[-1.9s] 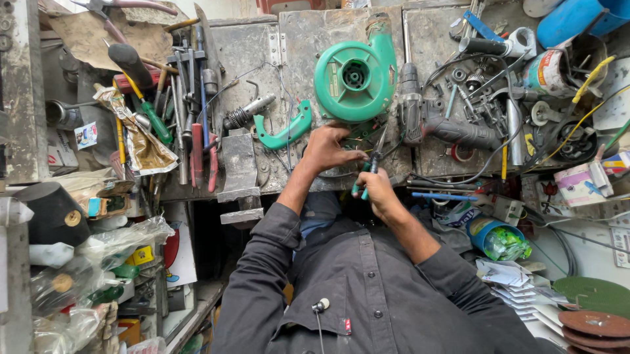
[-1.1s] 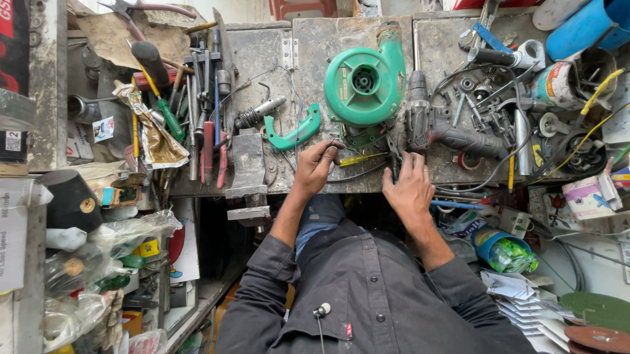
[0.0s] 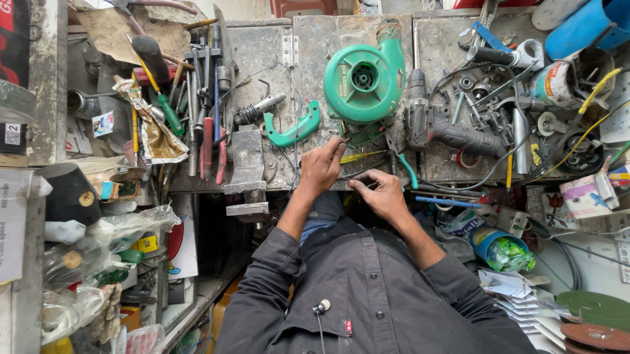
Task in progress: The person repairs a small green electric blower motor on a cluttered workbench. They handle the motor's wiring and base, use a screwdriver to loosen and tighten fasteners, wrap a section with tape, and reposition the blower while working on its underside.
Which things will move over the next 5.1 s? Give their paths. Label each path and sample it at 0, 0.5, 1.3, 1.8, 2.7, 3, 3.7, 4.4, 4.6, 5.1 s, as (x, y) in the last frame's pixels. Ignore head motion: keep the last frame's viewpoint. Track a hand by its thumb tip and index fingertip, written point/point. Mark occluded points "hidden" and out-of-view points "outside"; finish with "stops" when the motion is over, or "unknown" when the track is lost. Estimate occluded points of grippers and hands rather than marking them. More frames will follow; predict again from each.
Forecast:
black cord with yellow wire ends: (348, 157) (348, 154) (353, 154) (357, 155) (365, 150) (361, 155) stops
left hand: (343, 146)/(341, 145) (345, 149)/(347, 141) (351, 148)/(353, 144) (355, 150)/(357, 144) (357, 142)/(362, 141) (359, 148)/(366, 144) (363, 149)/(367, 145) stops
right hand: (353, 183)/(354, 180) (355, 152)/(359, 139) (359, 152)/(365, 139) (364, 149)/(366, 144) (373, 149)/(372, 142) (367, 151)/(365, 150) (375, 157)/(379, 148) stops

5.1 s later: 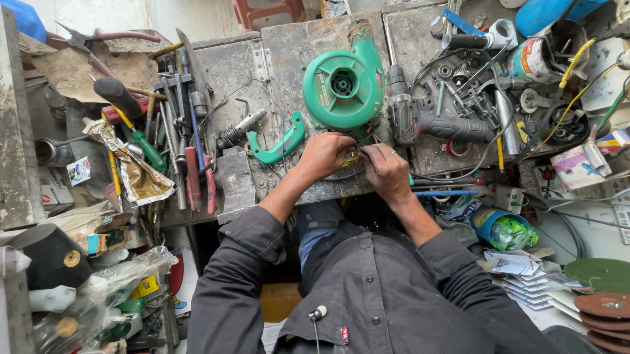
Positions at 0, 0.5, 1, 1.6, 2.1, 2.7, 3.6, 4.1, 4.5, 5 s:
right hand: (362, 156)/(366, 147) (360, 154)/(357, 157) (366, 153)/(363, 145) (366, 148)/(369, 148) (367, 148)/(368, 143) (365, 144)/(369, 143) (364, 141)/(358, 142) (391, 144)/(386, 142) (453, 152)/(461, 145) (453, 162)/(456, 160)

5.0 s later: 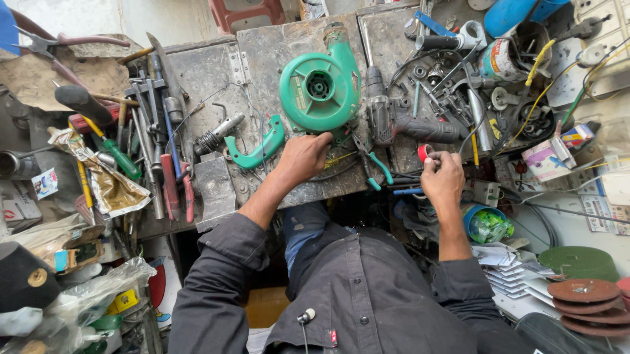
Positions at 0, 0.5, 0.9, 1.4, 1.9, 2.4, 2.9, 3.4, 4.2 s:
red electrical tape roll: (426, 154) (373, 162) (360, 164) (350, 149) (340, 149) (336, 154) stops
black cord with yellow wire ends: (337, 159) (331, 160) (329, 161) (327, 161) (324, 164) (324, 167) (328, 163) stops
right hand: (429, 160)/(432, 158) (384, 157)/(372, 160) (377, 153)/(365, 164) (365, 138)/(347, 142) (356, 134)/(339, 143) (351, 134)/(337, 146) (330, 165)/(339, 153) (336, 163)/(334, 160) (342, 165)/(346, 159)

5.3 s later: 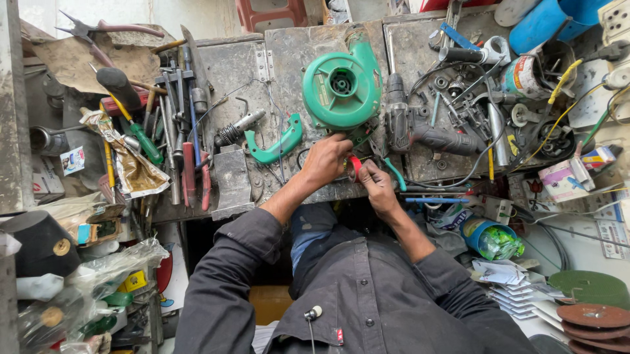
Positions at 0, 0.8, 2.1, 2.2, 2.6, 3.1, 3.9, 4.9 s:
red electrical tape roll: (355, 167) (361, 161) (357, 165) (356, 167) (367, 146) (359, 159) (356, 163) (360, 156)
left hand: (344, 155)/(346, 152) (352, 158)/(352, 153) (352, 157)/(349, 154) (351, 157)/(349, 155) (353, 162)/(354, 155) (353, 155)/(349, 154) (353, 155)/(351, 151) (355, 147)/(353, 145)
right hand: (360, 168)/(351, 176) (360, 168)/(362, 165) (358, 169)/(359, 169) (359, 171)/(358, 173) (366, 164)/(362, 145) (358, 163)/(361, 163) (354, 167)/(357, 167) (359, 159)/(359, 159)

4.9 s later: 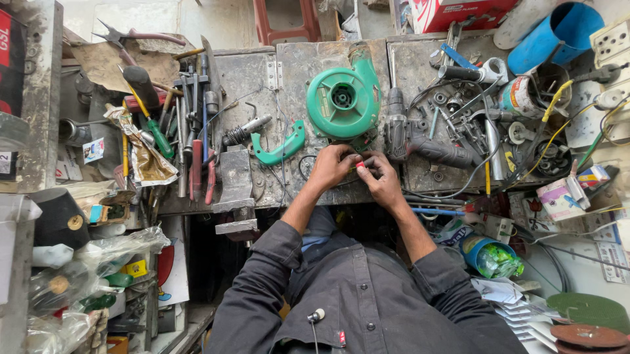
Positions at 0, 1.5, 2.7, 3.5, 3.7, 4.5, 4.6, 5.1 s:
teal-handled cutting pliers: (375, 165) (375, 165) (375, 165) (375, 165) (380, 169) (369, 175) (363, 176) (349, 176)
red electrical tape roll: (361, 166) (362, 168) (392, 182) stops
left hand: (357, 157)/(355, 155) (350, 148)/(349, 143) (332, 171)/(340, 157) (341, 178)/(341, 172) (339, 178)/(341, 170) (346, 173)/(345, 169) stops
right hand: (360, 168)/(361, 169) (361, 172)/(358, 172) (354, 182)/(354, 176) (373, 193)/(393, 173) (379, 191)/(396, 175) (376, 206)/(368, 192) (369, 207)/(361, 192) (361, 207)/(355, 194)

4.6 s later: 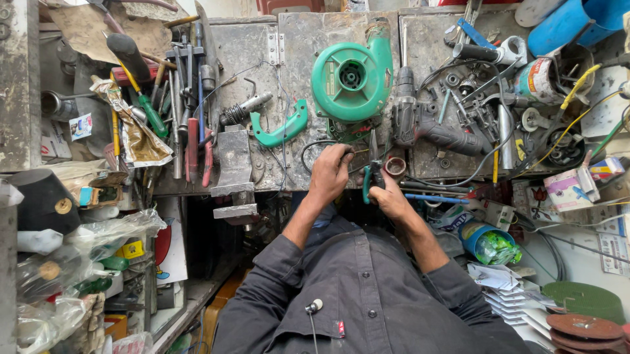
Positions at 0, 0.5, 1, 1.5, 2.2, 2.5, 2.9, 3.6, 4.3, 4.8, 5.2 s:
teal-handled cutting pliers: (374, 167) (362, 165) (363, 165) (364, 165) (386, 159) (377, 163) (369, 165) (368, 163) (392, 157) (432, 171) (425, 174)
left hand: (350, 156)/(350, 151) (352, 157)/(353, 152) (355, 158)/(355, 154) (364, 169)/(351, 161) (363, 157)/(345, 160) (359, 160)/(345, 161) (354, 160)/(356, 155) (364, 162)/(356, 159) (369, 156)/(346, 158) (347, 160)/(348, 151) (343, 162)/(349, 155)
right hand: (371, 191)/(363, 175) (363, 191)/(357, 177) (366, 189)/(361, 168) (367, 191)/(356, 173) (369, 181)/(368, 164) (370, 185)/(366, 165) (366, 192)/(360, 166) (372, 185)/(366, 172) (374, 175)/(376, 159) (431, 184)/(440, 166) (429, 190)/(437, 167)

